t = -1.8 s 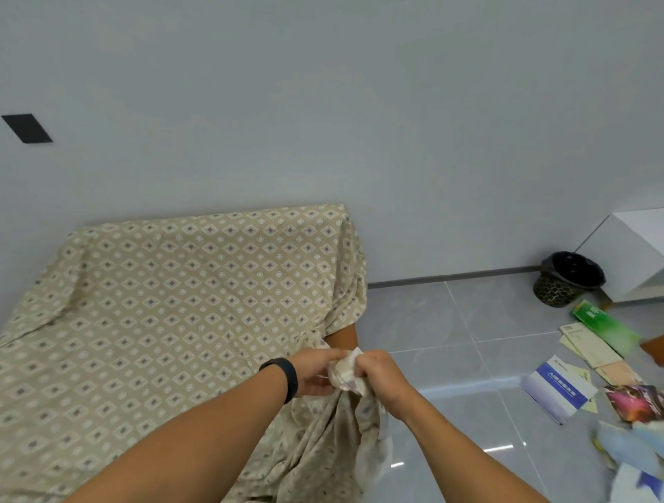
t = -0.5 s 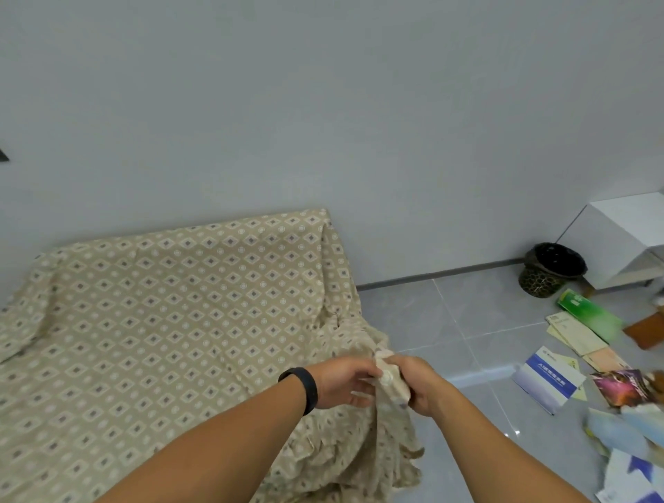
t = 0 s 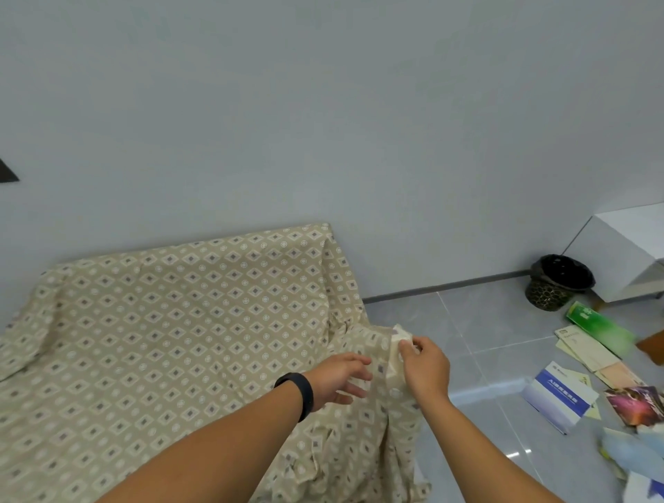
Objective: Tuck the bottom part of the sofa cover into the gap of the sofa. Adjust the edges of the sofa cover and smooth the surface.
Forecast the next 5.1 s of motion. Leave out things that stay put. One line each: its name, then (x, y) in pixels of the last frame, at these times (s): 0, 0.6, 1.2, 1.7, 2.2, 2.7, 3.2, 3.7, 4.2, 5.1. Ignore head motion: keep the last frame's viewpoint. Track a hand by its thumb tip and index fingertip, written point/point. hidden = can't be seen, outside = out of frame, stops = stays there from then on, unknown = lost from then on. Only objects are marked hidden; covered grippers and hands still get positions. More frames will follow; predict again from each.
beige diamond-patterned sofa cover: (192, 363) (191, 373) (191, 373) (191, 373) (191, 373) (191, 373) (191, 373) (191, 373) (150, 375) (137, 372)
left hand: (368, 373)/(373, 363) (243, 391)/(253, 381) (15, 474)/(32, 474) (43, 433)/(61, 433) (67, 406)/(86, 403) (14, 380)/(25, 380) outside/(8, 437) (13, 493)/(19, 483) (16, 495)/(5, 492) (40, 454)/(21, 449)
right hand: (407, 342)/(406, 345) (269, 359)/(269, 338) outside (35, 416)/(45, 402) (71, 372)/(77, 364) (29, 349)/(37, 347) (0, 409)/(9, 409) (22, 458)/(27, 451) (54, 464)/(38, 459) (53, 419)/(49, 413)

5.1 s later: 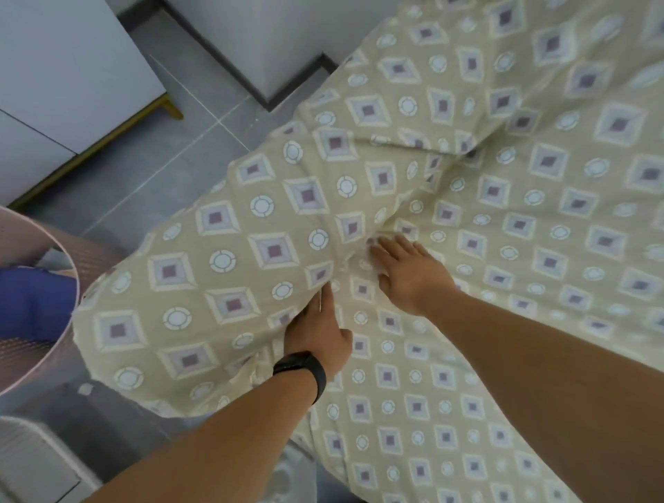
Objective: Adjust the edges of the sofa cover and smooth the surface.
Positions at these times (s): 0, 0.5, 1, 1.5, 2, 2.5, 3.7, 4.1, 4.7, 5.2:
beige diamond-patterned sofa cover: (425, 228) (425, 218) (423, 209) (420, 193) (432, 210) (471, 230) (514, 278) (524, 292) (559, 309) (543, 335)
left hand: (346, 321)/(322, 273) (390, 264)/(362, 224) (401, 250)/(373, 214) (425, 219)/(405, 177) (425, 225)/(408, 175) (487, 257)/(504, 229) (620, 333)/(589, 310) outside outside outside
right hand: (380, 272)/(371, 242) (387, 239)/(382, 209) (412, 206)/(402, 192) (418, 201)/(418, 172) (425, 192)/(426, 165) (534, 292)/(538, 272) (648, 349)/(631, 348) outside outside outside

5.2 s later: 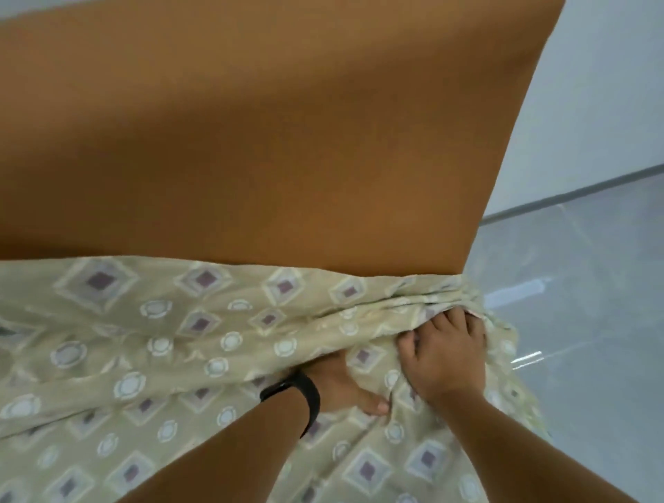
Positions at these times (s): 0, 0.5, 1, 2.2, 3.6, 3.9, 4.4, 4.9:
beige diamond-patterned sofa cover: (228, 373) (236, 417) (146, 460) (97, 286) (8, 318) (109, 328) (82, 396) (144, 362)
left hand: (392, 409)/(359, 333) (396, 397)/(360, 357) (368, 369)/(372, 313) outside/(124, 1) outside/(32, 19) outside/(37, 3) (142, 36)/outside (298, 487)/(311, 413)
right hand: (415, 332)/(424, 336) (412, 339)/(429, 356) (434, 289)/(437, 267) outside outside outside outside (355, 425)/(356, 365)

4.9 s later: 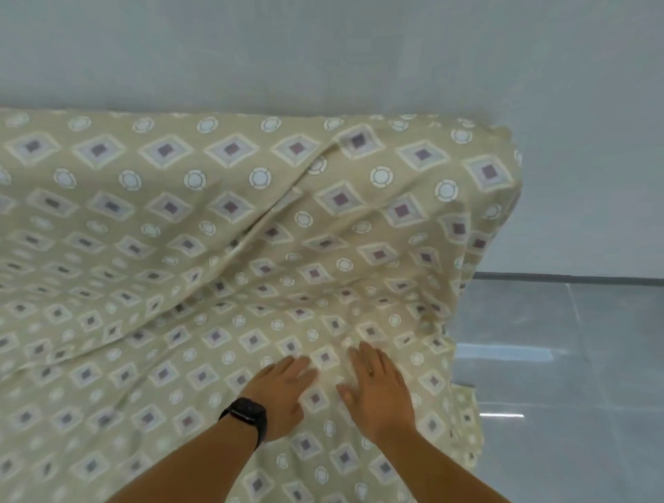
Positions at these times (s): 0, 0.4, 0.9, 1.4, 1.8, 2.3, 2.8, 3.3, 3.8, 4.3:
beige diamond-patterned sofa cover: (233, 296) (249, 284) (257, 304) (271, 283) (295, 286) (296, 289) (282, 328) (264, 376) (270, 375) (240, 415)
left hand: (300, 400)/(318, 363) (297, 357)/(290, 362) (297, 356)/(297, 363) (303, 341)/(300, 311) (309, 315)/(302, 311) (368, 344)/(355, 313) (367, 373)/(364, 338) (381, 498)/(377, 445) outside/(378, 440) outside/(346, 486)
right hand: (344, 377)/(356, 344) (356, 367)/(358, 376) (359, 358)/(363, 367) (364, 349)/(377, 323) (368, 325)/(371, 319) (391, 352)/(406, 325) (393, 348)/(403, 325) (431, 422)/(440, 409) (470, 388)/(473, 390) (381, 485)/(385, 459)

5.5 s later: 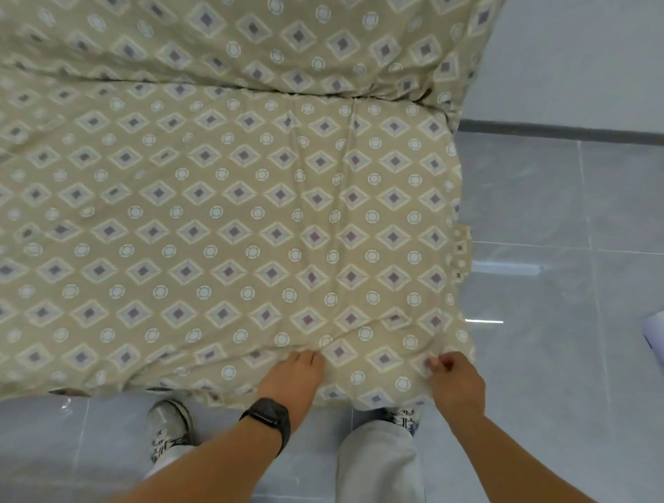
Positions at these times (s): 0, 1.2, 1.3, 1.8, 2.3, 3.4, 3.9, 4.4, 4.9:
beige diamond-patterned sofa cover: (228, 187) outside outside outside outside (18, 194) (12, 172) (33, 161) (46, 130)
left hand: (294, 375)/(315, 351) (81, 408)/(105, 385) outside outside outside outside outside outside outside
right hand: (433, 358)/(436, 366) (115, 379)/(127, 336) outside outside outside outside outside outside outside

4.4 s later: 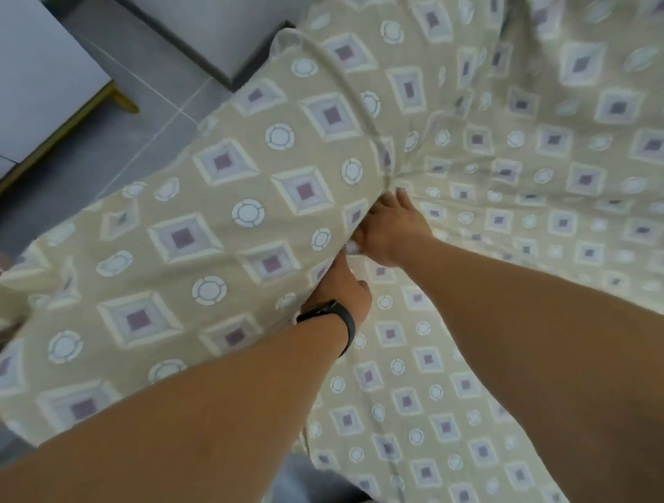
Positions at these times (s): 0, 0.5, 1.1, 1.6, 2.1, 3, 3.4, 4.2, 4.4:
beige diamond-patterned sofa cover: (405, 218) (427, 189) (441, 186) (459, 210) (478, 214) (520, 239) (510, 243) (631, 280) (643, 287)
left hand: (359, 273)/(331, 231) (399, 246)/(390, 185) (430, 199)/(457, 141) (480, 173)/(480, 155) (514, 247)/(540, 207) (571, 265)/(563, 236) (564, 265)/(561, 236) outside outside
right hand: (352, 226)/(351, 194) (414, 191)/(418, 166) (486, 192)/(487, 172) (541, 205)/(530, 207) (588, 294)/(585, 278) (633, 289)/(626, 301) (631, 287)/(619, 297) outside outside

